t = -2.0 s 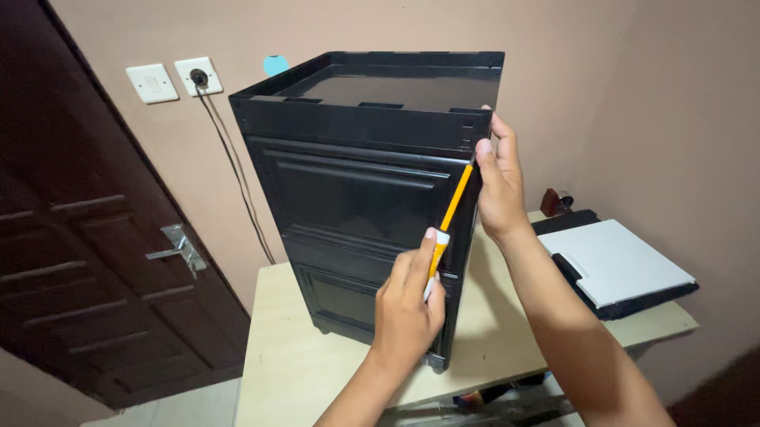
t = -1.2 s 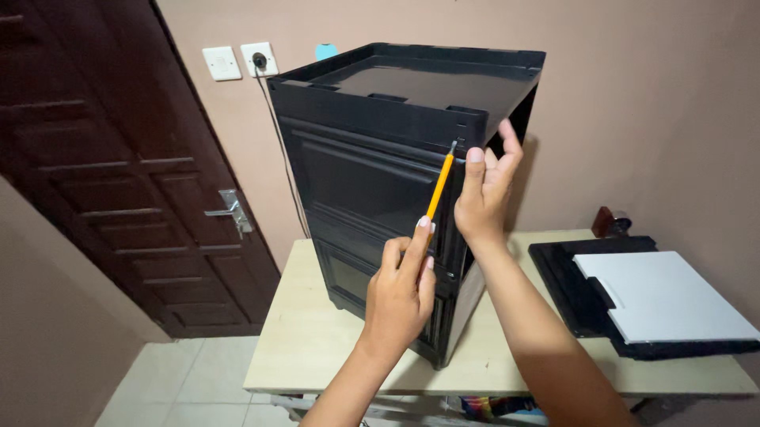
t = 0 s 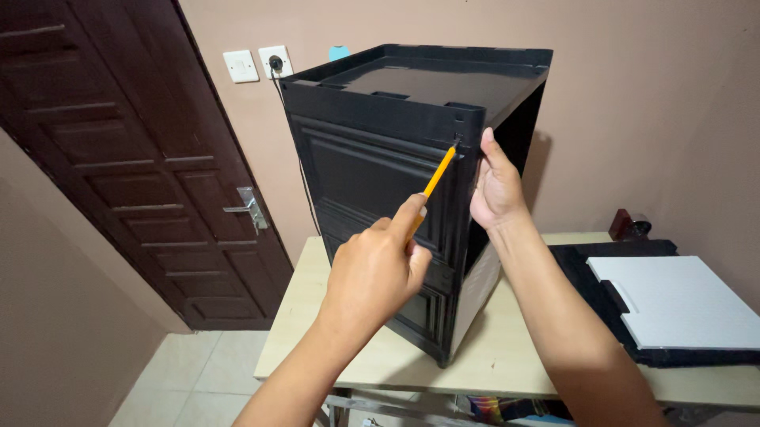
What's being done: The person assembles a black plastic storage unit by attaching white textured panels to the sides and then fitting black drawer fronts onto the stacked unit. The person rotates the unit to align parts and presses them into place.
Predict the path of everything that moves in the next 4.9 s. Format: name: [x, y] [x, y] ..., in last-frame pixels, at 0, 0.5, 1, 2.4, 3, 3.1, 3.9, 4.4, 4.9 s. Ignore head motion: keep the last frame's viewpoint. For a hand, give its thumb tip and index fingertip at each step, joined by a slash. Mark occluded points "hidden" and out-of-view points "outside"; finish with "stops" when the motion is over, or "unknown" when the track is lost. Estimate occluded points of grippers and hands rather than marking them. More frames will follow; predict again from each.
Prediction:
black plastic storage cabinet: [410, 192] [410, 194] [406, 193] [380, 177] [380, 177] [380, 177] [436, 155] [436, 171] [417, 180]
yellow screwdriver: [425, 199] [424, 200] [428, 202] [438, 347] [554, 361] [570, 356] [564, 344] stops
left hand: [414, 244]/[419, 195] [417, 245]/[421, 197] [420, 249]/[423, 198] [427, 381]/[421, 348] [458, 367]/[435, 318] [460, 346]/[424, 297] [451, 276]/[407, 247] [419, 285]/[381, 250] [415, 283]/[378, 249]
right hand: [490, 131]/[461, 129] [493, 129]/[461, 130] [495, 127]/[462, 126] [456, 349]/[444, 341] [546, 369]/[546, 378] [562, 366]/[566, 373] [559, 352]/[573, 351] [554, 352]/[575, 346] [502, 223]/[512, 210]

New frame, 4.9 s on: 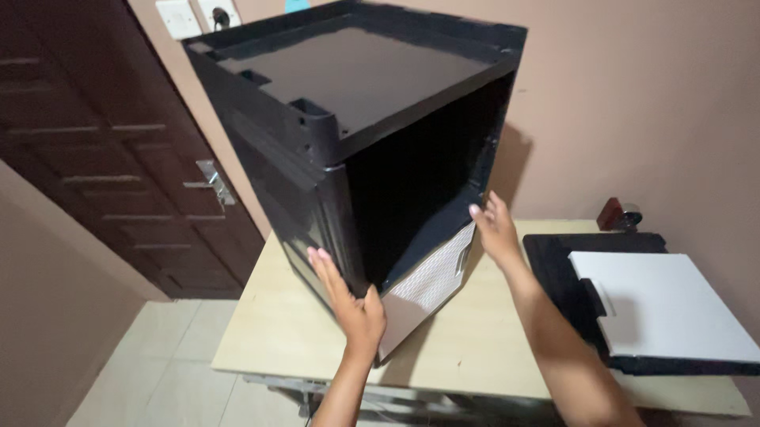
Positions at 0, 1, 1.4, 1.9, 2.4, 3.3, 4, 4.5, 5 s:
black plastic storage cabinet: [362, 172] [314, 182] [295, 170] [320, 167] [326, 169] [331, 189] [315, 213] stops
white woven-texture door panel: [663, 305] [663, 305] [663, 305] [663, 305] [657, 294] [681, 297] [480, 419] [382, 411] [391, 386]
left hand: [364, 285]/[320, 249] [277, 259]/[263, 216] [270, 252]/[264, 226] [265, 262]/[261, 238] [264, 259]/[249, 238] [279, 246]/[269, 228] [329, 396]/[339, 368] [271, 404]/[293, 376] [268, 395]/[279, 367]
right hand: [474, 208]/[487, 192] [440, 251]/[454, 247] [423, 260]/[441, 257] [518, 277]/[534, 269] [569, 303]/[581, 282] [629, 326]/[655, 310] outside outside/[495, 413] [498, 424]/[491, 404]

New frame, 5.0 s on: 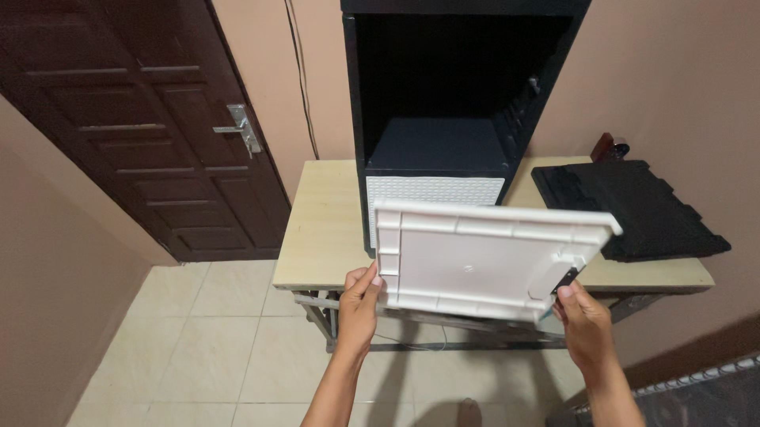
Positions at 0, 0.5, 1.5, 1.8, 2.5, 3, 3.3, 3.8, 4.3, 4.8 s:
black plastic storage cabinet: [451, 104] [451, 104] [451, 104] [451, 104] [451, 104] [435, 42] [429, 45] [425, 37] stops
white woven-texture door panel: [484, 261] [470, 297] [482, 266] [488, 221] [488, 150] [467, 128] [467, 130] [469, 128] [461, 128] [458, 124]
left hand: [378, 280]/[379, 262] [386, 287]/[383, 256] [389, 250]/[387, 225] [390, 200]/[379, 170] [339, 24]/outside [359, 28]/outside [362, 29]/outside [362, 27]/outside [361, 29]/outside [359, 32]/outside
right hand: [563, 289]/[552, 280] [556, 300]/[558, 272] [549, 293]/[546, 274] [538, 259]/[539, 248] [515, 200]/[527, 188] [506, 199]/[523, 184] [505, 198]/[522, 183] [512, 196]/[530, 181] [503, 194]/[524, 175] [498, 190]/[518, 175]

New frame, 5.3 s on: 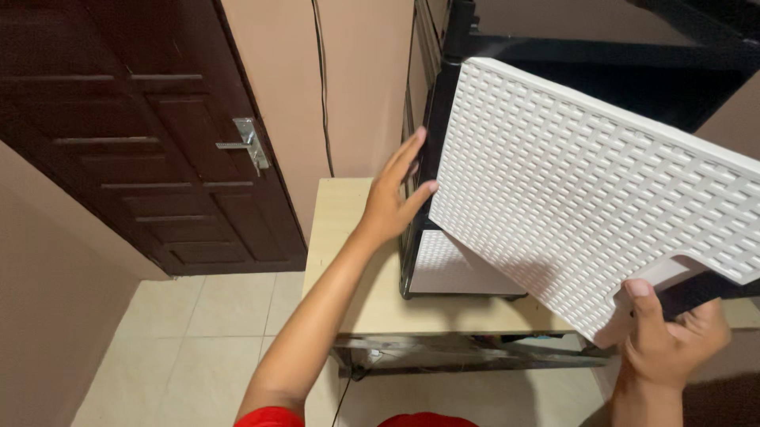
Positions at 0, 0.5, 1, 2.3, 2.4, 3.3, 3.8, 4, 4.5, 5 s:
black plastic storage cabinet: [546, 101] [545, 103] [547, 102] [533, 100] [533, 100] [545, 110] [533, 116] [537, 120] [531, 126] [548, 136]
white woven-texture door panel: [582, 190] [577, 191] [577, 192] [573, 197] [572, 191] [541, 242] [600, 220] [605, 206] [603, 203] [552, 167]
left hand: [435, 185]/[422, 131] [418, 174]/[411, 130] [462, 72]/[454, 9] [465, 67]/[455, 11] [464, 64]/[455, 16] [437, 58]/outside [447, 38]/outside [452, 35]/outside [448, 49]/outside [446, 56]/[462, 8]
right hand: [640, 280]/[660, 263] [635, 282]/[661, 261] [630, 283]/[658, 262] [628, 290]/[654, 274] [629, 286]/[649, 275] [517, 342]/[559, 311] [642, 309]/[660, 298] [666, 275]/[676, 258] [666, 263]/[703, 262] [635, 195]/[671, 192]

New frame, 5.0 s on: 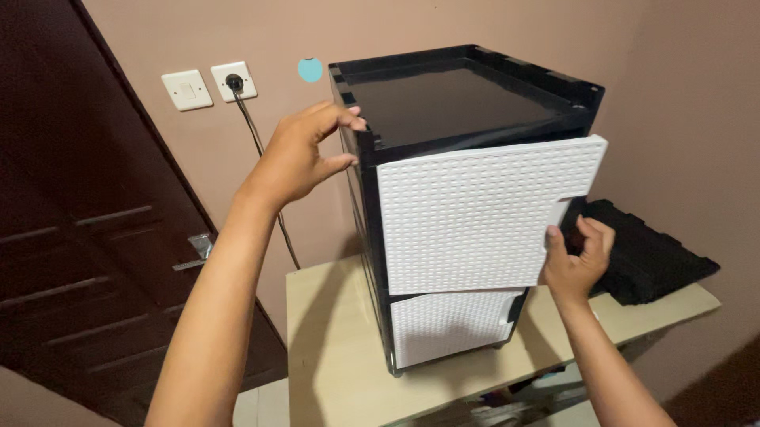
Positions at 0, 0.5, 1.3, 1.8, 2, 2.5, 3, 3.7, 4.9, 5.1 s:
black plastic storage cabinet: [457, 202] [466, 184] [471, 206] [481, 225] [481, 225] [481, 225] [481, 225] [458, 209] [458, 202] [452, 207]
white woven-texture door panel: [481, 219] [446, 211] [459, 237] [414, 280] [395, 301] [424, 283] [461, 237] [436, 221] [435, 222] [429, 226]
left hand: [358, 160]/[359, 127] [348, 160]/[344, 126] [367, 187]/[327, 137] [427, 340]/[386, 272] [426, 378]/[397, 299] [490, 372]/[441, 286] [542, 196]/[532, 126] [542, 133]/[520, 105] [561, 147]/[516, 107] [566, 154]/[512, 112]
right hand: [551, 228]/[576, 220] [524, 214]/[546, 203] [551, 320]/[558, 303] outside/[488, 422] outside outside [554, 321]/[554, 305] [532, 279]/[526, 269] [523, 271]/[533, 259] [523, 273]/[525, 260]

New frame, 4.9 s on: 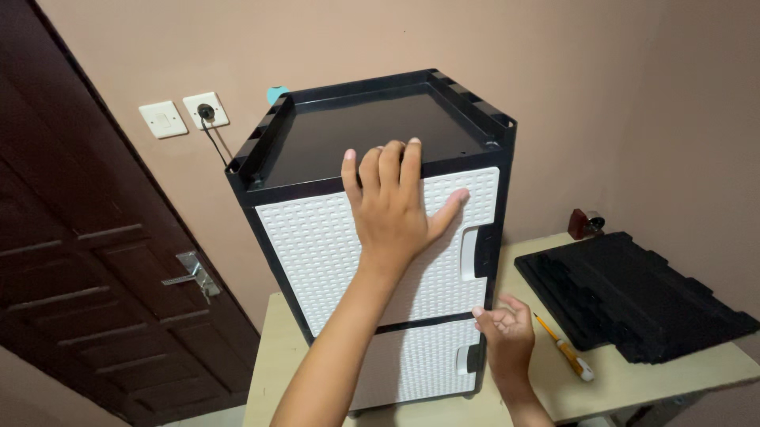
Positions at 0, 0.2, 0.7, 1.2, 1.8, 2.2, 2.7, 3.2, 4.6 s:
black plastic storage cabinet: [386, 237] [380, 242] [379, 237] [390, 236] [394, 248] [399, 242] [412, 244] [403, 231] [384, 248]
white woven-texture door panel: [386, 251] [380, 255] [378, 252] [390, 246] [409, 247] [415, 241] [424, 231] [409, 241] [356, 277]
left hand: [466, 189]/[414, 146] [476, 197]/[411, 151] [467, 250]/[429, 207] [377, 303]/[326, 287] [257, 207]/[228, 171] [250, 210]/[246, 175] [323, 335]/[307, 305] [393, 373]/[338, 358] [411, 339]/[347, 337]
right hand: [477, 311]/[492, 298] [476, 313]/[484, 298] [478, 310]/[483, 294] [479, 310]/[486, 294] [488, 310]/[491, 297] [489, 308]/[493, 293] [504, 334]/[496, 326] [495, 285]/[476, 295] [501, 195]/[472, 202]

